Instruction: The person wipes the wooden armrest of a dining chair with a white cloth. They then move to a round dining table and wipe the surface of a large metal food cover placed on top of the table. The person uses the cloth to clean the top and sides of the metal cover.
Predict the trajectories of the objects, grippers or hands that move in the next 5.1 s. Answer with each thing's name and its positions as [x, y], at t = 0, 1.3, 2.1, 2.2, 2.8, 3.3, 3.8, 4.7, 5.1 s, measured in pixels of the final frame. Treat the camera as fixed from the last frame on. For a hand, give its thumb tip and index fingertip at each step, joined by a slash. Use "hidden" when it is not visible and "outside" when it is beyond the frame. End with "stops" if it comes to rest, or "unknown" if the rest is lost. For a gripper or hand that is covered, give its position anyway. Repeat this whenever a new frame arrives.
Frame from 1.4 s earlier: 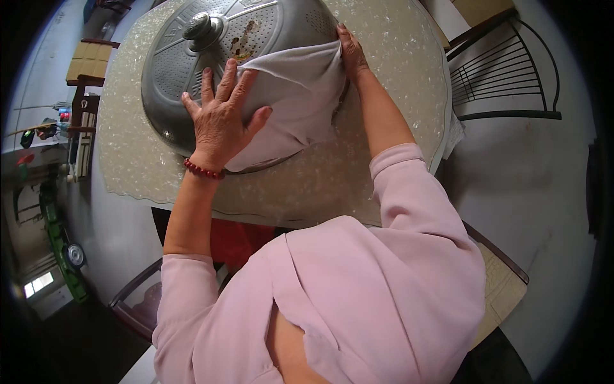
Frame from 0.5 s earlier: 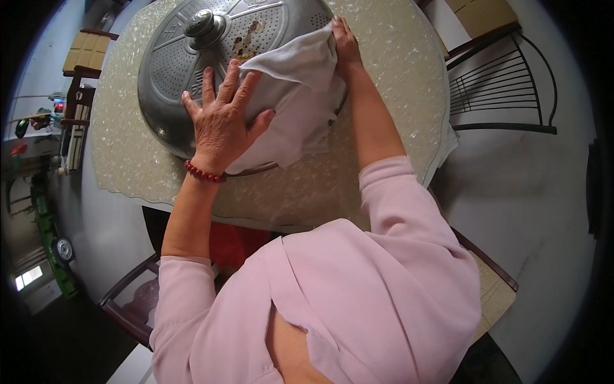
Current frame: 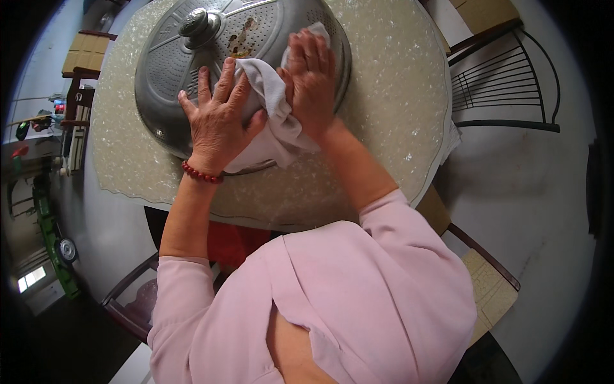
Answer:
white cloth: [273, 110] [289, 106] [311, 139] [314, 133] [309, 150] [294, 126] [238, 94] [248, 101] [237, 120]
left hand: [256, 111]/[247, 71] [258, 106]/[255, 70] [298, 155]/[300, 140] [299, 157]/[298, 145] [292, 161]/[297, 153] [272, 141]/[272, 121] [210, 95]/[200, 67] [228, 85]/[218, 62] [192, 77]/[183, 59]
right hand: [279, 68]/[296, 38] [316, 74]/[333, 53] [333, 117]/[332, 86] [338, 102]/[338, 75] [326, 131]/[322, 116] [286, 140]/[308, 103] [252, 90]/[255, 45] [236, 71]/[215, 49] [204, 57]/[203, 30]

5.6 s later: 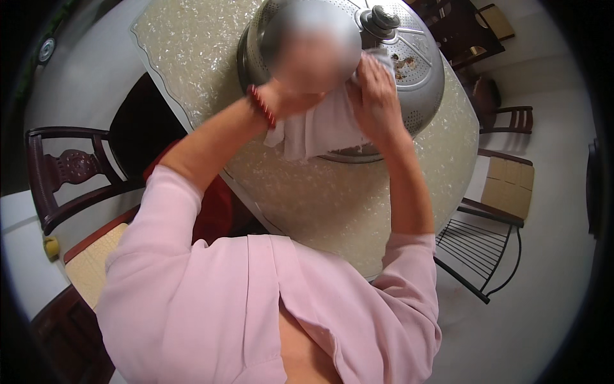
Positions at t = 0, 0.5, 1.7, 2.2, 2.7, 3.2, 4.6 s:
white cloth: [324, 123] [316, 114] [316, 90] [330, 99] [333, 131] [331, 136] [299, 163]
large metal food cover: [345, 72] [345, 72] [345, 72] [345, 72] [345, 72] [349, 88] [336, 123]
left hand: [335, 71]/[345, 48] [315, 109]/[307, 78] [309, 78]/[291, 49] [329, 62]/[327, 32] [331, 95]/[346, 71] [357, 89]/[360, 61] [330, 95]/[340, 67]
right hand: [351, 82]/[361, 52] [328, 117]/[331, 82] [323, 70]/[334, 36] [333, 68]/[345, 40] [338, 119]/[351, 80] [369, 55]/[381, 43] [334, 123]/[345, 85]

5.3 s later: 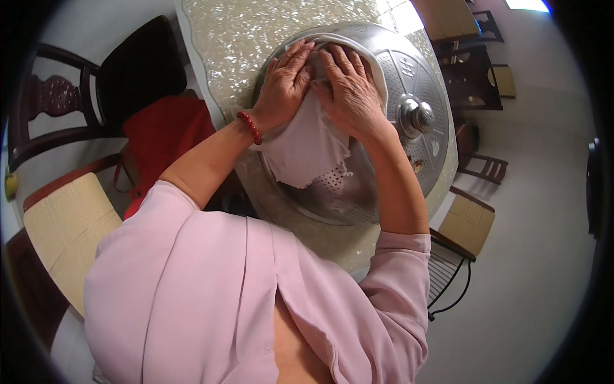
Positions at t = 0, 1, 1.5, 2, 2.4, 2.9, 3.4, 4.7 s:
white cloth: [309, 134] [304, 136] [292, 136] [283, 163] [295, 187] [310, 207] [271, 159] [285, 202]
large metal food cover: [357, 123] [340, 126] stops
left hand: [309, 70]/[311, 45] [297, 137]/[286, 106] [285, 142]/[288, 98] [282, 175]/[289, 166] [284, 187]/[294, 179] [292, 212]/[309, 204] [268, 151]/[281, 143] [281, 196]/[291, 189]
right hand: [317, 86]/[325, 53] [310, 111]/[311, 81] [304, 141]/[302, 113] [284, 204]/[291, 182] [288, 213]/[297, 189] [299, 231]/[314, 209] [269, 180]/[280, 158] [297, 218]/[304, 198]

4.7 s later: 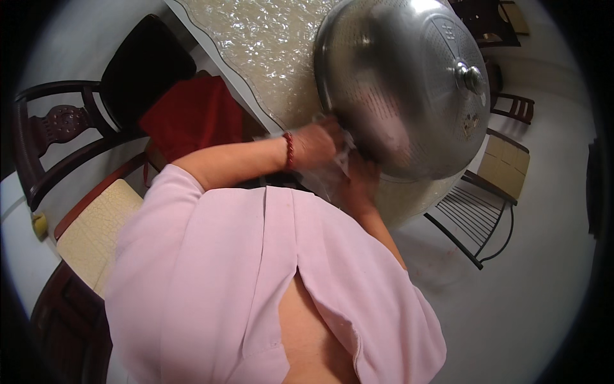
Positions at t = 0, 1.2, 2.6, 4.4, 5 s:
white cloth: [331, 158] [309, 153] [374, 71] [365, 40] [340, 45]
left hand: [327, 152]/[335, 144] [293, 136]/[306, 129] [370, 69]/[380, 37] [371, 49]/[361, 10] [349, 63]/[337, 30]
right hand: [346, 173]/[351, 151] [318, 172]/[324, 150] [372, 99]/[388, 64] [363, 61]/[380, 21] [349, 82]/[354, 42]

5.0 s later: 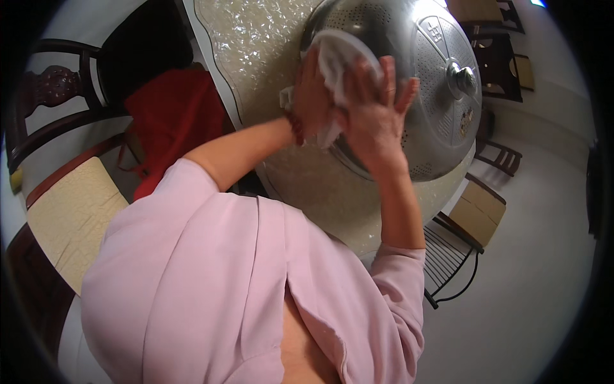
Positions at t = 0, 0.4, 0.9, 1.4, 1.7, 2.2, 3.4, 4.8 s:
white cloth: [336, 72] [326, 80] [318, 120] [330, 109] [335, 109] [340, 117] [382, 143] [363, 119]
large metal food cover: [395, 84] [395, 84] [406, 106] [410, 115] [408, 121] [414, 126] [432, 140] [433, 122]
left hand: [341, 92]/[338, 55] [322, 82]/[328, 55] [314, 118]/[323, 106] [329, 124]/[343, 97] [328, 131]/[353, 105] [339, 129]/[359, 110] [367, 149]/[391, 146] [380, 147]/[396, 143]
right hand: [335, 112]/[351, 73] [316, 122]/[326, 97] [303, 148]/[318, 127] [297, 139]/[314, 124] [302, 137]/[314, 128] [330, 142]/[344, 128] [382, 164]/[406, 150] [381, 147]/[399, 141]

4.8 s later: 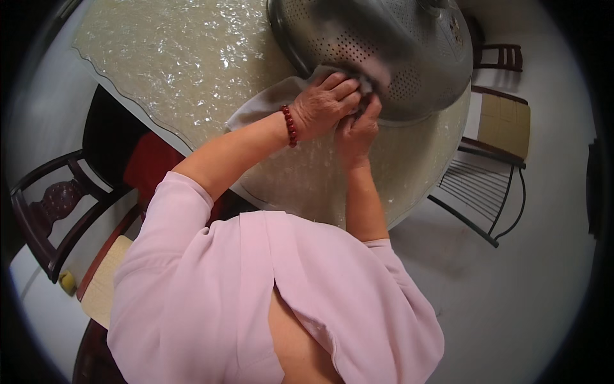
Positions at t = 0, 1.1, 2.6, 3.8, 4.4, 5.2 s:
white cloth: [312, 88] [275, 135] [328, 78] [340, 78] [341, 63] [317, 43]
large metal food cover: [374, 50] [364, 43] [357, 69] [368, 61] [375, 62] [375, 62]
left hand: [344, 107]/[358, 94] [290, 106]/[294, 92] [319, 88]/[325, 52] [342, 58]/[360, 29] [366, 37]/[368, 7] [377, 34]/[373, 8]
right hand: [347, 106]/[364, 89] [310, 126]/[314, 108] [335, 118]/[337, 84] [372, 75]/[372, 50] [369, 58]/[378, 34] [382, 62]/[400, 35]

